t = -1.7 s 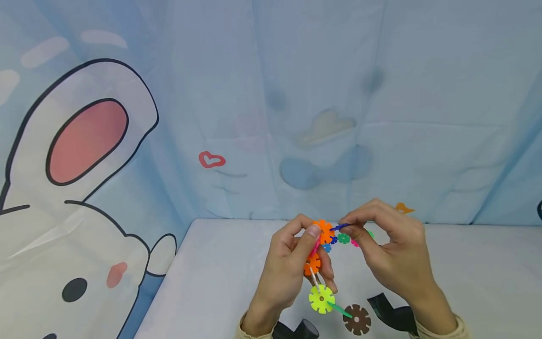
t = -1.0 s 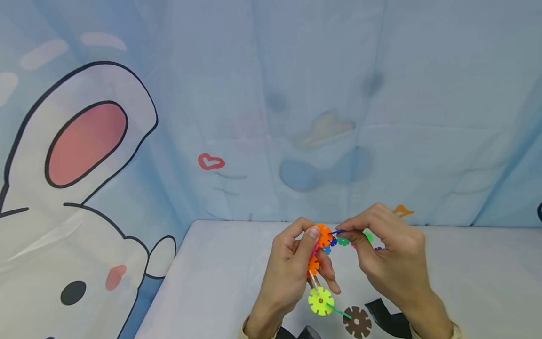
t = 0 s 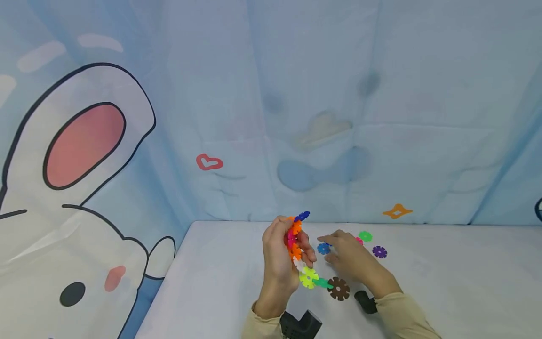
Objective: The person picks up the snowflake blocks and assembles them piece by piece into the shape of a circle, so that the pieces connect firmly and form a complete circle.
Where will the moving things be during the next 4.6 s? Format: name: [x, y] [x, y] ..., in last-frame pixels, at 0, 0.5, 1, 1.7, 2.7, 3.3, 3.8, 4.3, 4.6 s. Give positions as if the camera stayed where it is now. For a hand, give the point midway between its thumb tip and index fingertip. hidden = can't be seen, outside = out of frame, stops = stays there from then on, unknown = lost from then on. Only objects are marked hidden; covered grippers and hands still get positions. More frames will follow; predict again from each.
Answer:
multicolored snowflake block chain: [296, 252] [294, 252] [294, 253] [295, 251] [307, 256] [304, 258] [306, 260] [306, 278] [291, 255]
dark blue snowflake block: [302, 217] [298, 216] [300, 218] [305, 216] [320, 224] [318, 226] [321, 230] [320, 231] [320, 234]
light blue snowflake block: [324, 249] [324, 251] [327, 255] [329, 227] [345, 219] [338, 222] [341, 226] [345, 227] [349, 227]
left hand: [308, 225] [303, 225] [304, 225] [307, 217] [322, 221] [322, 223] [326, 225] [324, 227] [324, 231]
right hand: [334, 247] [335, 256] [335, 260] [338, 228] [352, 215] [350, 217] [350, 222] [350, 224] [350, 228]

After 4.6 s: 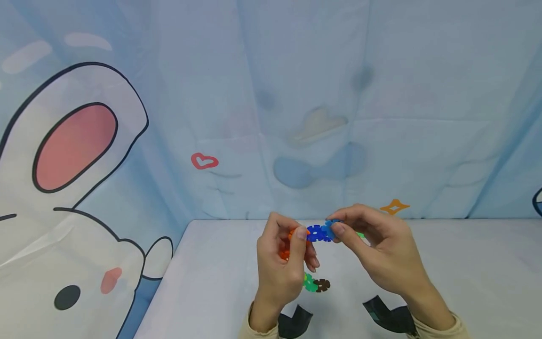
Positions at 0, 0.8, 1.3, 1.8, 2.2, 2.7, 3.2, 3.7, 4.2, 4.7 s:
multicolored snowflake block chain: [286, 254] [314, 287] [300, 264] [299, 265] [299, 268] [301, 270] [299, 268] [303, 271] [306, 272] [307, 273]
dark blue snowflake block: [315, 233] [316, 231] [306, 228] [304, 228] [306, 231] [306, 233] hidden hidden hidden hidden
light blue snowflake block: [331, 228] [327, 228] [316, 219] [311, 218] [313, 221] [315, 224] [309, 219] [311, 221] [315, 224] [318, 226]
green snowflake block: [339, 237] [339, 237] [339, 237] [339, 237] [340, 247] [338, 250] [339, 212] [329, 224] [332, 227] [337, 230]
left hand: [319, 229] [322, 225] [318, 219] [319, 220] [322, 222] [323, 224] [318, 220] [321, 220] [327, 223] [331, 225]
right hand: [346, 225] [343, 221] [361, 215] [359, 236] [356, 244] [353, 245] [351, 215] [345, 225] [346, 223] [349, 224]

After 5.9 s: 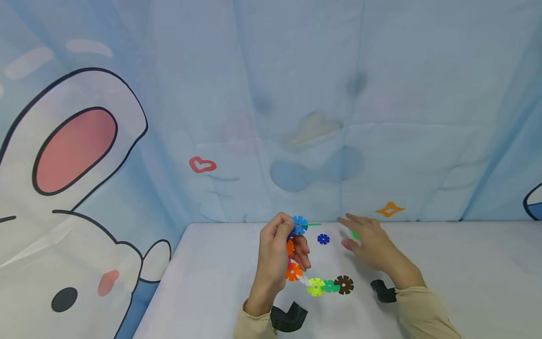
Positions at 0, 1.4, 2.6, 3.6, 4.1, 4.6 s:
multicolored snowflake block chain: [293, 272] [293, 272] [303, 274] [312, 282] stops
light blue snowflake block: [299, 225] [298, 225] [305, 226] [317, 237] [316, 235] hidden
green snowflake block: [313, 224] [313, 223] [318, 222] [329, 237] [327, 237] [321, 238]
dark blue snowflake block: [324, 239] [323, 237] [331, 224] [342, 234] [339, 234] [330, 233]
left hand: [310, 226] [311, 222] [317, 224] [328, 237] [328, 235] [335, 225]
right hand: [353, 230] [336, 239] [344, 226] [352, 235] [351, 232] [344, 224]

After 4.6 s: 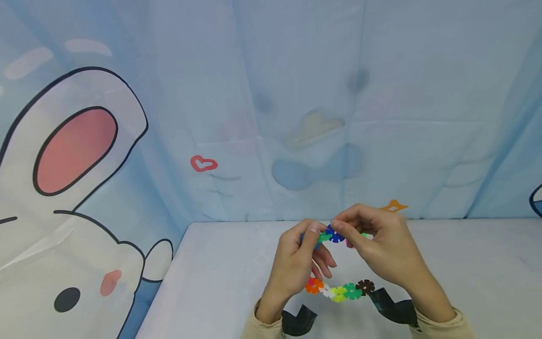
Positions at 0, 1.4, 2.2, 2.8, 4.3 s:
light blue snowflake block: hidden [303, 245] [302, 245] [303, 246] [291, 243]
green snowflake block: [324, 237] [308, 232] [307, 232] [307, 233] hidden
dark blue snowflake block: [334, 234] [314, 223] [313, 222] [313, 222] [297, 221]
pink snowflake block: [349, 244] [353, 247] [338, 218] [330, 222] [310, 218]
left hand: [338, 224] [325, 225] [323, 224] [324, 225] [310, 224]
right hand: [347, 224] [364, 246] [354, 217] [351, 224] [373, 236]

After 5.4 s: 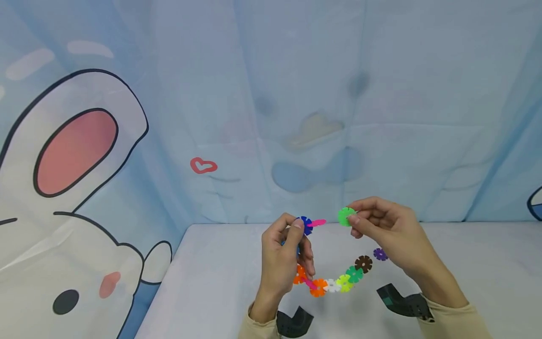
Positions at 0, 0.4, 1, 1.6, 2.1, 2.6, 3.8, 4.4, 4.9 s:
multicolored snowflake block chain: [318, 288] [320, 290] [319, 288] [322, 291] [318, 300] [325, 289] [336, 295] [342, 299] [341, 304]
dark blue snowflake block: hidden hidden hidden hidden hidden [299, 275] [306, 279] [311, 282] [313, 285]
light blue snowflake block: [299, 250] [296, 249] [291, 249] [292, 250] [293, 256] [294, 261] [301, 270] [307, 272] [310, 276]
green snowflake block: hidden hidden hidden hidden hidden [291, 249] [300, 258] hidden hidden
dark blue snowflake block: [305, 225] [308, 227] [313, 230] [312, 232] [308, 244] [292, 238] [300, 243] [307, 246] [311, 249]
pink snowflake block: [318, 223] [320, 225] [326, 228] [323, 230] [316, 233] [295, 227] [305, 228] [312, 232] [317, 235]
light green snowflake block: [346, 217] [339, 222] [339, 224] [335, 226] [328, 226] [304, 216] [310, 218] [318, 222] [322, 225]
purple snowflake block: [380, 254] [380, 254] hidden hidden hidden [379, 252] [340, 215] [334, 222] [337, 226]
left hand: [318, 229] [322, 230] [326, 233] [324, 234] [329, 225] [311, 221] [319, 222] [327, 226] [333, 228]
right hand: [360, 213] [357, 218] [358, 220] [355, 224] [350, 219] [390, 246] [356, 216] [349, 219] [351, 223]

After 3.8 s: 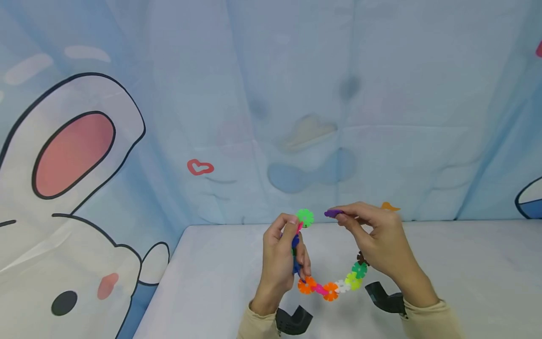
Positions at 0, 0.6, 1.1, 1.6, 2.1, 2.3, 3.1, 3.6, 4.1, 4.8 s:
multicolored snowflake block chain: [330, 292] [335, 296] [335, 300] [337, 295] [336, 280] [335, 272] [334, 259] [338, 260] stops
green snowflake block: [295, 256] hidden hidden hidden hidden hidden [284, 250] hidden hidden hidden
dark blue snowflake block: [296, 242] [302, 245] [306, 248] [304, 247] [292, 240] [286, 238] [283, 239] [290, 243] [291, 244] [289, 247]
pink snowflake block: [300, 227] [306, 231] [311, 234] [308, 234] [293, 225] [286, 224] [282, 226] [291, 232] stops
light green snowflake block: [305, 218] [312, 221] [316, 224] [314, 223] [298, 215] [290, 213] [287, 214] [296, 219] [296, 221] [295, 225]
purple snowflake block: [334, 214] [328, 221] [331, 224] [327, 222] [310, 213] [302, 209] [300, 210] [312, 217] [311, 219] [311, 224]
left hand: [314, 221] [321, 225] [327, 227] [324, 227] [310, 222] [302, 220] [298, 220] [307, 223] stops
right hand: [349, 215] [342, 218] [344, 221] [339, 220] [372, 204] [374, 208] [347, 212] [345, 214] stops

